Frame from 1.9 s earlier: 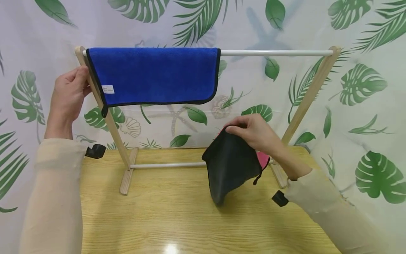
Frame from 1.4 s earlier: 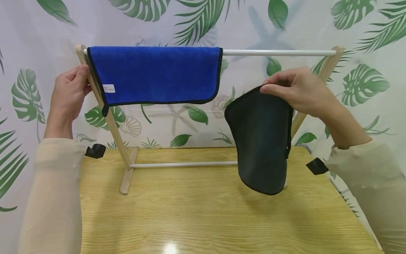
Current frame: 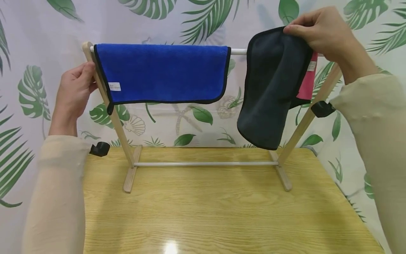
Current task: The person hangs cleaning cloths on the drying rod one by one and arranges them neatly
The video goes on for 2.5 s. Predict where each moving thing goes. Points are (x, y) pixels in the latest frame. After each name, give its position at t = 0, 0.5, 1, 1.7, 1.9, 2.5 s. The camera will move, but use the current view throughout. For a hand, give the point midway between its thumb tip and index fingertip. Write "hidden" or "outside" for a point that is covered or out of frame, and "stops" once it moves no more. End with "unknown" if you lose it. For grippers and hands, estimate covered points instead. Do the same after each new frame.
left hand: (115, 67) (115, 68) (116, 69) (106, 32) (141, 27) (241, 51)
right hand: (285, 40) (287, 49) stops

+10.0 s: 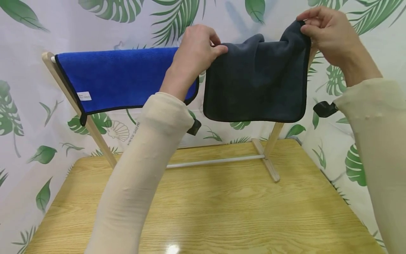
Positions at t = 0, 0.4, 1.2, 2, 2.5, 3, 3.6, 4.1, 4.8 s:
left hand: (226, 54) (221, 47) (225, 55) (223, 51) (222, 47) (222, 53) (219, 46) (222, 53) (224, 50)
right hand: (296, 35) (298, 43) (295, 41) (295, 44) (298, 50) (301, 49) (303, 43) (306, 49) (298, 53)

